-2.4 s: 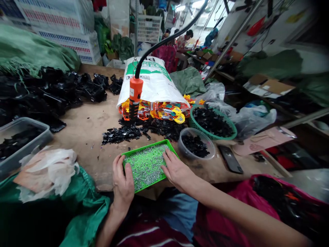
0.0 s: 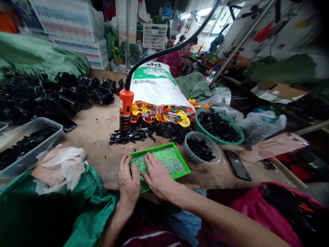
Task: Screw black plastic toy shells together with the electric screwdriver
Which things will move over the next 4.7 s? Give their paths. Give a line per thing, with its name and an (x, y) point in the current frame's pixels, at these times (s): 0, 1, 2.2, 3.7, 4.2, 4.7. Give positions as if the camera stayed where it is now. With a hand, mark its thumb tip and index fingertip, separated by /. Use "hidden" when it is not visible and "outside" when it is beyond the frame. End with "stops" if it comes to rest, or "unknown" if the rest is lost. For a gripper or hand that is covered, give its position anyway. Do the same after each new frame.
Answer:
right hand: (142, 173)/(145, 158) (137, 180)/(130, 166) (154, 172)/(151, 159) (153, 183)/(148, 168) (144, 187)/(135, 172) (148, 179)/(140, 167)

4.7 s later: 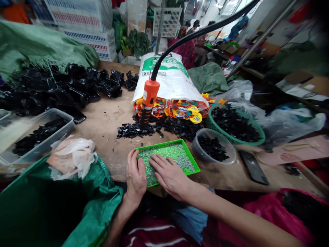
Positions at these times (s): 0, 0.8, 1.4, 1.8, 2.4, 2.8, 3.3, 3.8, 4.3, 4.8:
right hand: (155, 174)/(147, 161) (166, 175)/(160, 161) (172, 172)/(169, 158) (173, 172)/(169, 158) (171, 167)/(167, 155) (173, 170)/(168, 157) (174, 170)/(170, 156) (174, 168)/(170, 154) stops

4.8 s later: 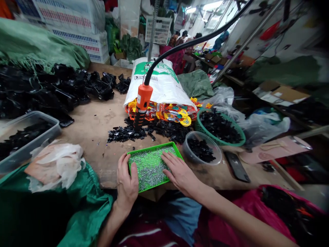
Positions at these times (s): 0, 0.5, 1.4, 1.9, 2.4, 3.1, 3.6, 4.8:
right hand: (165, 171)/(161, 158) (165, 172)/(160, 159) (161, 175)/(156, 161) (163, 175)/(158, 161) (165, 168)/(162, 156) stops

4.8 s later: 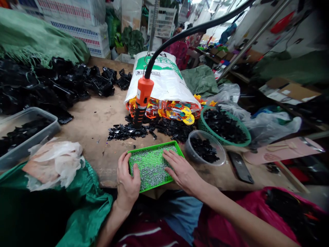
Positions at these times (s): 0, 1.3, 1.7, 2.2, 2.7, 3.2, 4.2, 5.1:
right hand: (167, 169)/(162, 156) (166, 170)/(162, 158) (166, 169)/(162, 157) (164, 168)/(160, 155) (155, 175)/(152, 161) (155, 179)/(152, 163) (141, 179)/(135, 164) (137, 174)/(130, 160)

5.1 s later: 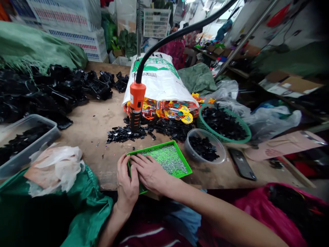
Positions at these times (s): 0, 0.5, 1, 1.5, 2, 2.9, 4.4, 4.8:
right hand: (136, 175)/(130, 162) (166, 170)/(165, 158) (161, 186)/(160, 170) (165, 191)/(155, 176) (159, 192)/(152, 176) (181, 182)/(170, 177) (164, 180)/(155, 177) (160, 174)/(142, 168)

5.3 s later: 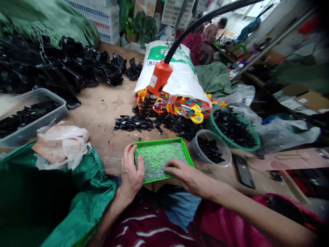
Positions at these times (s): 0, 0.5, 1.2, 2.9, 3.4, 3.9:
green tray of screws: (162, 160) (164, 159) (165, 159) (161, 164) (166, 172) (181, 208)
left hand: (140, 156)/(138, 146) (136, 156)/(136, 146) (136, 157)/(137, 146) (129, 156)/(134, 148) (132, 162)/(134, 151) (135, 182)/(138, 160)
right hand: (180, 175)/(163, 171) (154, 168)/(140, 169) (152, 177)/(142, 176) (190, 158)/(186, 156) (198, 165)/(190, 153) (215, 197)/(204, 179)

